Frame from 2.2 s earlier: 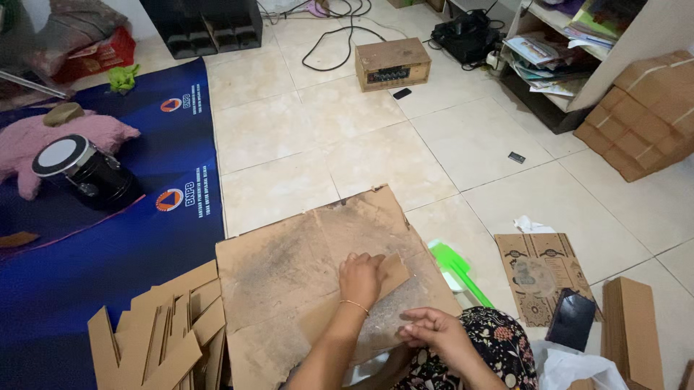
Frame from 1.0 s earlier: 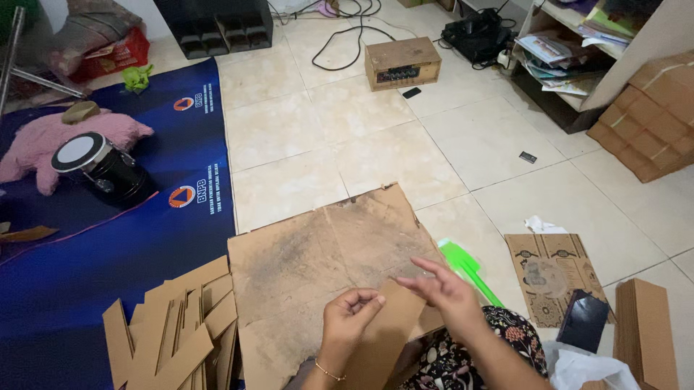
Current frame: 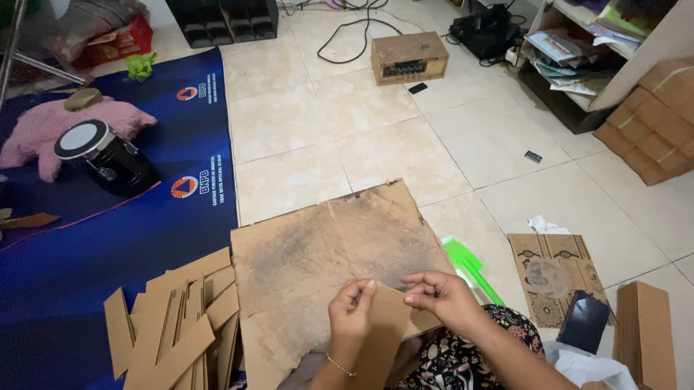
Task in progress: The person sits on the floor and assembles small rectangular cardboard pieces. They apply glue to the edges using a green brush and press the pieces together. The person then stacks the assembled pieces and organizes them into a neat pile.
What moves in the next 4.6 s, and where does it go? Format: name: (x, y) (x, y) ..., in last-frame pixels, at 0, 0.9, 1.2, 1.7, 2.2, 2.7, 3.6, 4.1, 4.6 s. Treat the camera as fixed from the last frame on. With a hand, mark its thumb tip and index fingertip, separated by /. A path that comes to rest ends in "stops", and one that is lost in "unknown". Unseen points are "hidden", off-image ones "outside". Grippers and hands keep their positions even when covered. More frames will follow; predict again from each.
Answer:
stack of cardboard strips: (381, 334) (374, 339) (358, 347) (293, 377) outside outside outside outside outside
left hand: (370, 284)/(375, 288) (363, 290)/(365, 292) (350, 295)/(352, 297) outside outside outside outside outside outside
right hand: (409, 300)/(404, 282) (391, 299)/(386, 280) (390, 301)/(386, 281) (368, 340)/(347, 341) outside/(328, 363) (352, 389)/(342, 364) outside/(322, 365) (339, 342)/(334, 331) (344, 345)/(334, 326)

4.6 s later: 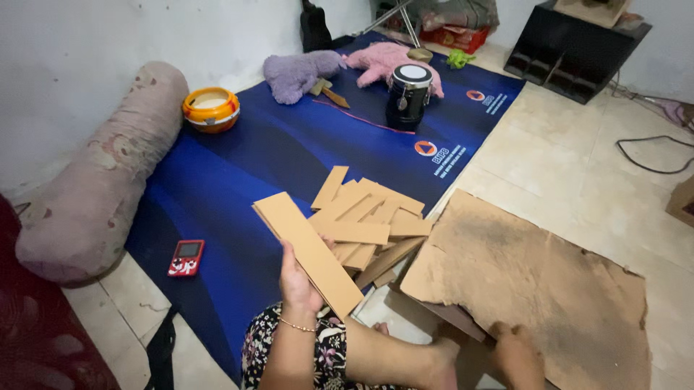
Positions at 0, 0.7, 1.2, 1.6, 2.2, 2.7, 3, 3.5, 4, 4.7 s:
stack of cardboard strips: (308, 256) (309, 254) (309, 234) (307, 231) (309, 238) (307, 240) (309, 239) (312, 236) (315, 239) (316, 240)
folded cardboard strip: (354, 232) (352, 243) (354, 224) (314, 230) hidden hidden hidden hidden hidden hidden
folded cardboard strip: hidden hidden (325, 153) (325, 153) (325, 153) (339, 198) (342, 213) (317, 148) (273, 151) hidden
folded cardboard strip: hidden hidden hidden hidden hidden (303, 149) (303, 149) (303, 149) (303, 149) (362, 221)
left hand: (282, 242)/(317, 235) (279, 241)/(310, 233) (284, 223)/(312, 214) (286, 226)/(312, 215) (295, 226)/(315, 223) (292, 227)/(315, 224) (291, 224)/(317, 222) (288, 221)/(318, 218) (288, 224)/(324, 220) (293, 222)/(327, 227)
right hand: (494, 345)/(496, 327) (385, 245)/(378, 227) (369, 244)/(374, 220) (322, 258)/(330, 237) (344, 240)/(355, 228) (370, 229)/(402, 211) (380, 238)/(399, 224) (386, 214)/(386, 206) (326, 273)/(312, 255) (379, 217)/(411, 191)

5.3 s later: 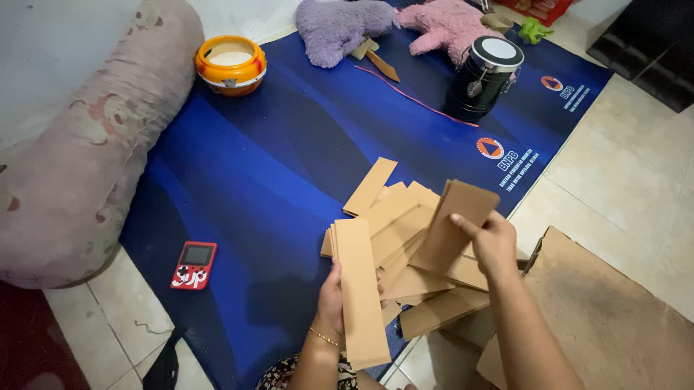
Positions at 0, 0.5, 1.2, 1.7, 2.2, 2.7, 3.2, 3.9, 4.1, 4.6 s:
stack of cardboard strips: (359, 292) (368, 299) (350, 291) (348, 287) (345, 286) (353, 282) (345, 290) (343, 293) (335, 292) (340, 286)
folded cardboard strip: (454, 230) (380, 305) hidden hidden hidden hidden hidden hidden hidden hidden
folded cardboard strip: (466, 272) (466, 272) (462, 267) (455, 267) (475, 267) (380, 292) hidden hidden hidden hidden
folded cardboard strip: hidden hidden hidden hidden (419, 292) (419, 292) (419, 292) (408, 264) (412, 254) (340, 246)
left hand: (334, 257)/(372, 264) (334, 262)/(379, 263) (336, 259)/(359, 264) (334, 257)/(357, 262) (333, 259)/(356, 262) (342, 290)/(373, 263) (354, 270)/(361, 268) (338, 258)/(350, 263) (328, 257)/(345, 266) (317, 262)/(355, 265)
right hand: (464, 216)/(461, 214) (383, 333)/(384, 324) (446, 296)/(450, 234) (491, 311)/(472, 259) (515, 330)/(552, 293) (374, 340)/(407, 298) (374, 302)/(396, 271) (404, 282)/(417, 272) (428, 275)/(428, 269) (344, 310)/(344, 301)

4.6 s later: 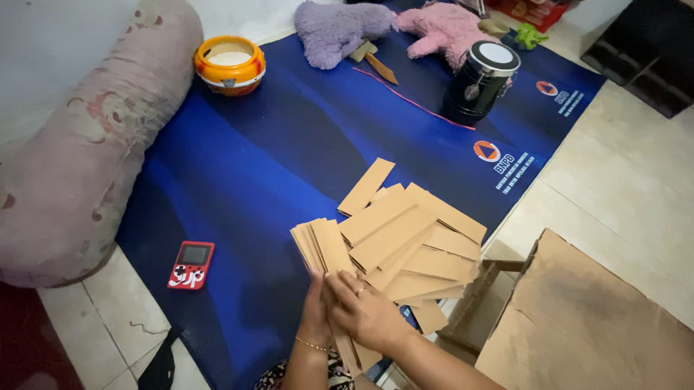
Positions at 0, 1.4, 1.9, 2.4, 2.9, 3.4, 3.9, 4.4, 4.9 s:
stack of cardboard strips: (334, 290) (278, 278) (282, 277) (292, 276) (303, 278) (300, 279) (303, 279) (307, 280) (312, 279)
small bunch of cardboard strips: hidden (385, 208) (380, 204) (389, 211) (397, 219) (405, 219) (396, 229) (384, 218) (375, 221)
left hand: (310, 266)/(349, 268) (260, 265)/(279, 253) (264, 257)/(289, 251) (278, 254)/(295, 248) (289, 254)/(309, 252) (288, 255)/(304, 251) (290, 256)/(305, 252) (295, 255)/(307, 252) (303, 255)/(307, 247)
right hand: (338, 315)/(339, 306) (306, 254)/(343, 225) (390, 225)/(403, 197) (404, 233)/(410, 206) (397, 242)/(410, 230) (403, 242)/(429, 219) (393, 246)/(411, 239) (381, 240)/(408, 219) (370, 250)/(400, 220)

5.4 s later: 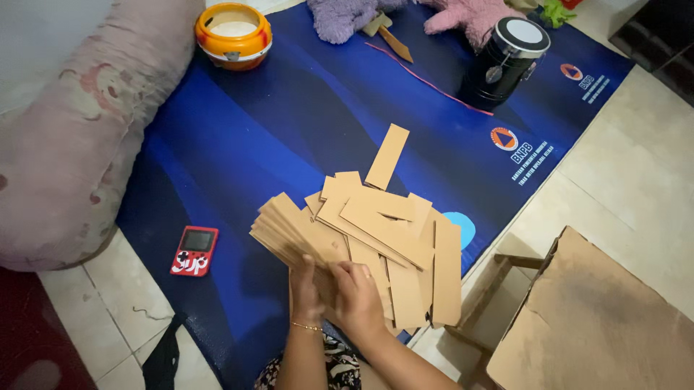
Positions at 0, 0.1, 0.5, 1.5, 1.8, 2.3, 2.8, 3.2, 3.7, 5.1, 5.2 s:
stack of cardboard strips: (309, 258) (306, 259) (307, 263) (307, 261) (305, 261) (312, 260) (311, 254) (318, 271) (312, 273) (316, 274) (320, 272)
small bunch of cardboard strips: (385, 233) (385, 233) (375, 226) (353, 217) (363, 184) (363, 184) (318, 229) hidden hidden hidden hidden
small bunch of cardboard strips: (447, 273) (447, 273) (447, 273) (447, 273) (447, 273) (447, 273) (447, 273) (447, 273) (450, 264) (420, 274) (428, 268)
left hand: (307, 253)/(313, 242) (312, 250)/(315, 241) (310, 245)/(316, 240) (305, 249)/(312, 240) (307, 248)/(312, 238) (316, 247)/(317, 237) (320, 252)/(321, 239) (328, 260)/(332, 251) (320, 260)/(324, 253) (321, 257)/(328, 252) (324, 257)/(334, 254)
right hand: (340, 287)/(331, 262) (332, 294)/(325, 275) (393, 256)/(405, 225) (379, 249)/(389, 216) (388, 215)/(395, 186) (388, 209)/(395, 180) (341, 285)/(342, 259) (387, 272)/(383, 266) (429, 280)/(457, 278) (420, 288)/(419, 282) (425, 284)/(422, 279)

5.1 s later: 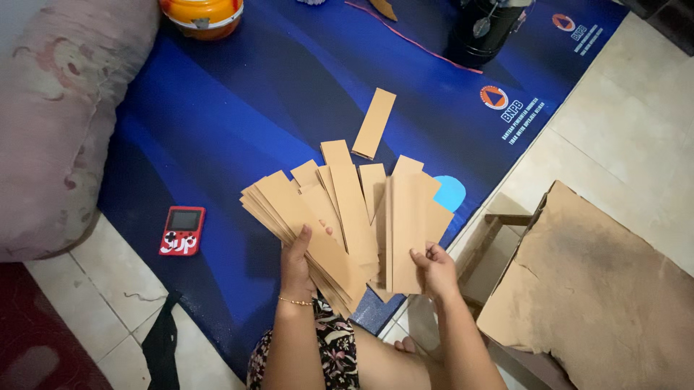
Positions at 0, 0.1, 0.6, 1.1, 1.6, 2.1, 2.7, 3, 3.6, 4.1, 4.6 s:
stack of cardboard strips: (304, 243) (308, 241) (327, 244) (333, 245) (328, 246) (328, 244) (327, 244) (329, 243) (333, 248) (328, 243) (299, 250)
small bunch of cardboard strips: (407, 233) (414, 225) (400, 230) (351, 236) (360, 236) (384, 234) (365, 236) (329, 240) (422, 223) hidden hidden
left hand: (307, 226)/(315, 220) (310, 225)/(321, 222) (330, 233)/(339, 228) (335, 237)/(345, 227) (332, 249)/(338, 225) (332, 248)/(339, 230) (341, 242)/(342, 226) (328, 247)/(339, 225) (331, 254)/(342, 209) (328, 241)/(340, 233) (313, 234)/(312, 233)
right hand: (413, 250)/(411, 245) (417, 246)/(413, 242) (400, 238)/(370, 234) (375, 243)/(369, 237) (383, 238)/(380, 237) (409, 239)/(403, 236) (401, 249)/(404, 251) (359, 282)/(364, 277) (419, 227)/(395, 233) (356, 246)/(363, 239) (391, 203)/(401, 207)

